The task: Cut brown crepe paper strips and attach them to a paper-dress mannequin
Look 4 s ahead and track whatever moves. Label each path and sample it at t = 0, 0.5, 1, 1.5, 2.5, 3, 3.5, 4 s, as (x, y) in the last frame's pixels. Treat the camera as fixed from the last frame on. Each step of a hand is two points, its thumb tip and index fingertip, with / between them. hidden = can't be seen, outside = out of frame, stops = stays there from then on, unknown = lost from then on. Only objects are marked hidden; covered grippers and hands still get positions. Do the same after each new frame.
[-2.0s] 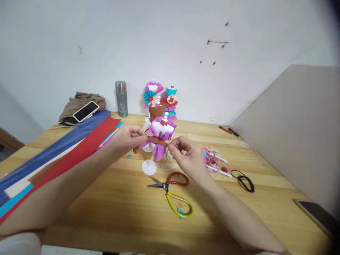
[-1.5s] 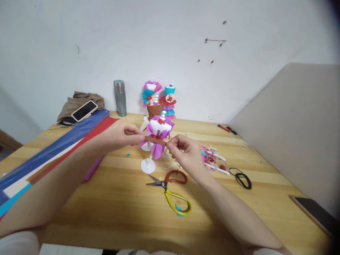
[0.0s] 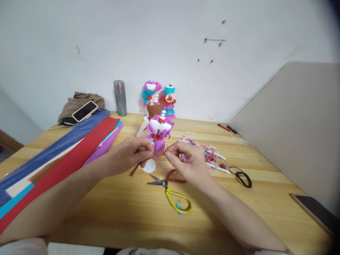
brown crepe paper strip: (155, 155) (158, 147) (160, 145) (165, 148) (158, 140) (159, 141) (162, 151) (159, 138)
left hand: (151, 154)/(149, 159) (153, 144)/(149, 150) (156, 138)/(151, 144) (155, 137)/(150, 142) (151, 136)/(148, 143) (153, 137)/(152, 137) (156, 136)/(154, 133) (157, 136)/(154, 136)
right hand: (166, 152)/(167, 159) (164, 153)/(167, 161) (162, 149)/(165, 159) (167, 144)/(167, 153) (157, 137)/(172, 111) (156, 138)/(165, 121) (154, 138)/(160, 125) (157, 137)/(160, 125)

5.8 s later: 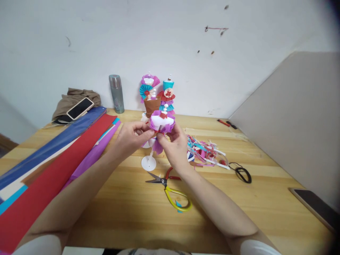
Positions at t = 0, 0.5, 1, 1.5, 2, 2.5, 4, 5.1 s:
brown crepe paper strip: (158, 135) (159, 137) (166, 145) (163, 141) (158, 150) (155, 146) (154, 149) (150, 149)
left hand: (156, 132)/(152, 137) (154, 134)/(152, 135) (155, 137)/(152, 137) (154, 138)/(152, 122) (158, 135)/(158, 128) (157, 136)/(156, 131) (156, 135)/(155, 130) (156, 141)/(155, 131)
right hand: (158, 134)/(159, 123) (157, 135)/(158, 125) (164, 135)/(156, 123) (163, 143)/(170, 146) (160, 146)/(162, 159) (156, 146)/(161, 152) (161, 147)/(154, 141) (159, 144)/(153, 137)

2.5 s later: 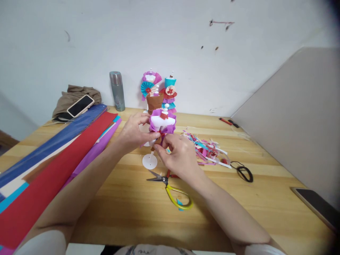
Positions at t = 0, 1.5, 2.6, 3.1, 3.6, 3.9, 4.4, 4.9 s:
brown crepe paper strip: (157, 144) (156, 147) (152, 147) (151, 147) (151, 148) (150, 148) (148, 143) (156, 137)
left hand: (159, 134)/(158, 129) (158, 134)/(157, 128) (158, 139)/(157, 129) (160, 139)/(159, 127) (158, 139)/(161, 126) (158, 139)/(162, 127) (149, 139)/(146, 139) (150, 146)/(156, 144)
right hand: (158, 144)/(164, 150) (163, 145)/(156, 139) (161, 143)/(155, 135) (167, 139)/(165, 143) (159, 136)/(166, 123) (159, 135)/(163, 126) stops

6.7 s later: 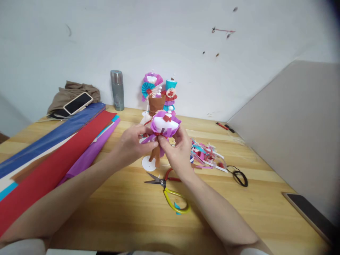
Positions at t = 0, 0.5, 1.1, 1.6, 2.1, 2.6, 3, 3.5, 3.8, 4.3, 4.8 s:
brown crepe paper strip: (156, 153) (157, 152) (157, 152) (157, 151) (155, 152) (156, 150) (153, 150) (154, 149) (156, 149) (157, 152) (148, 148)
mannequin in purple and white paper dress: (165, 129) (165, 129) (167, 130) (167, 131) (165, 131) (166, 131) (166, 130) (166, 130) (168, 131) (166, 129) (153, 124)
left hand: (155, 141)/(157, 137) (156, 142)/(159, 134) (157, 143)/(161, 136) (156, 143)/(159, 138) (154, 144)/(157, 134) (155, 144)/(160, 134) (155, 142)/(157, 132) (160, 137)/(160, 134) (162, 137)/(164, 133) (160, 135)/(159, 134) (148, 130)/(147, 130)
right hand: (160, 135)/(163, 130) (160, 137)/(164, 131) (161, 136)/(166, 131) (166, 138)/(166, 130) (198, 126)/(180, 113) (174, 114)/(170, 109) (173, 111)/(173, 109) (172, 111)/(171, 110) (175, 113)/(172, 112) (172, 112)/(167, 114) (155, 105)/(155, 103)

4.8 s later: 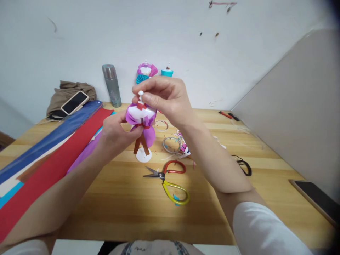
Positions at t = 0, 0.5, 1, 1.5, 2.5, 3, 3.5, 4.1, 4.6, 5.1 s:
brown crepe paper strip: (141, 143) (147, 141) (147, 140) (146, 139) (145, 136) stops
mannequin in purple and white paper dress: (141, 118) (150, 118) stops
roll of white double-sided tape: (172, 145) (172, 145) (172, 145) (172, 145) (171, 145) (172, 147) (182, 152) (188, 147) (190, 148) (190, 133)
left hand: (140, 125)/(139, 125) (146, 125)/(144, 126) (148, 127)/(144, 126) (148, 127)/(146, 126) (144, 130)/(138, 130) (149, 164)/(139, 175) (173, 156)/(175, 149) (185, 145)/(179, 150) (185, 145)/(181, 151) (182, 137)/(178, 146)
right hand: (136, 98)/(137, 95) (149, 96)/(147, 95) (154, 98)/(152, 92) (158, 98)/(152, 93) (171, 151)/(172, 153) (179, 154)/(181, 155) (197, 158)/(194, 155) (203, 141)/(200, 141) (215, 134)/(206, 136) (208, 156)/(185, 142)

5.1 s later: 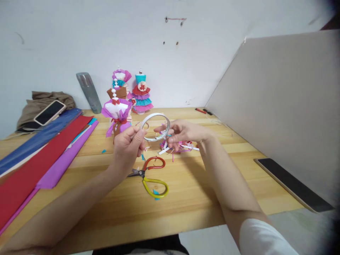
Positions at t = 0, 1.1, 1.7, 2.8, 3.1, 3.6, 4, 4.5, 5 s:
roll of white double-sided tape: (156, 127) (162, 140) (162, 140) (160, 145) (161, 147) (160, 148) (158, 150) (156, 151) (159, 141)
left hand: (145, 130)/(144, 139) (151, 135)/(152, 141) (148, 142)/(150, 128) (152, 147)/(154, 154) (150, 148)/(149, 156) (151, 151)/(149, 156) (152, 149)/(149, 156) (152, 150)/(149, 158) (149, 144)/(146, 150)
right hand: (171, 145)/(156, 136) (168, 121)/(162, 127) (168, 148)/(178, 149) (169, 153)/(180, 153) (169, 155)/(176, 158) (168, 148)/(165, 151) (158, 148)/(158, 149) (163, 147)/(165, 152) (187, 121)/(190, 123)

